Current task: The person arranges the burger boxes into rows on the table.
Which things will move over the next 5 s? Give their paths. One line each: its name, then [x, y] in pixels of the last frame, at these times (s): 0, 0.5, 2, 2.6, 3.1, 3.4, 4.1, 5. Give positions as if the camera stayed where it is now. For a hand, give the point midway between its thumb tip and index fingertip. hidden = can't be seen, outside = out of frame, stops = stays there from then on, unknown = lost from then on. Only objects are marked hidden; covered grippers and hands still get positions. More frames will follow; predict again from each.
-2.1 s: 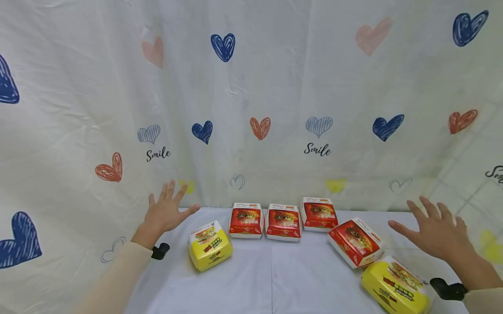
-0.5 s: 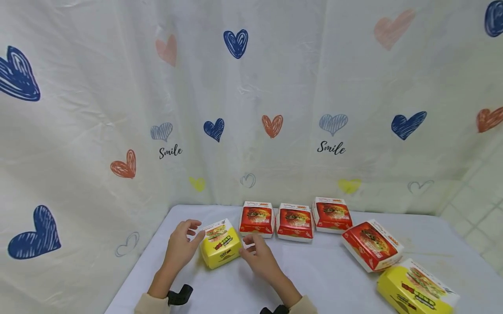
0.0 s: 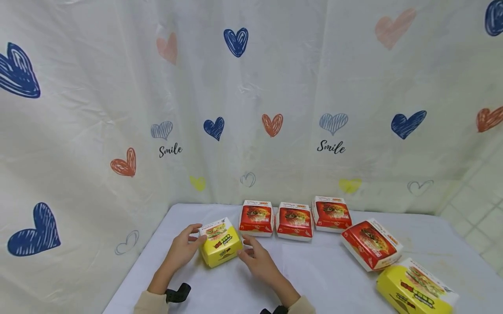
yellow and white burger box: [220, 242] [219, 248] [228, 259] [231, 260] [234, 260] stops
left hand: [210, 232] [211, 237] [224, 242] [228, 242] [229, 241] [232, 243] [234, 249] [233, 251]
right hand: [245, 244] [243, 248] [252, 253] [254, 253] [256, 253] stops

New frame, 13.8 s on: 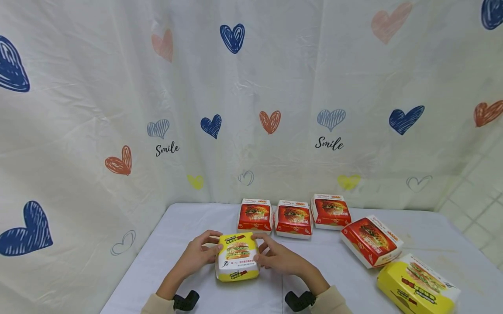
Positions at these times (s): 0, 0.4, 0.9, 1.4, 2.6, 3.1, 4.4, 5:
left hand: [230, 242] [232, 243] [231, 246] [231, 245] [232, 245] [232, 243] [234, 208] [248, 213]
right hand: [258, 249] [258, 248] [260, 250] [260, 249] [260, 250] [263, 249] [272, 220] [267, 212]

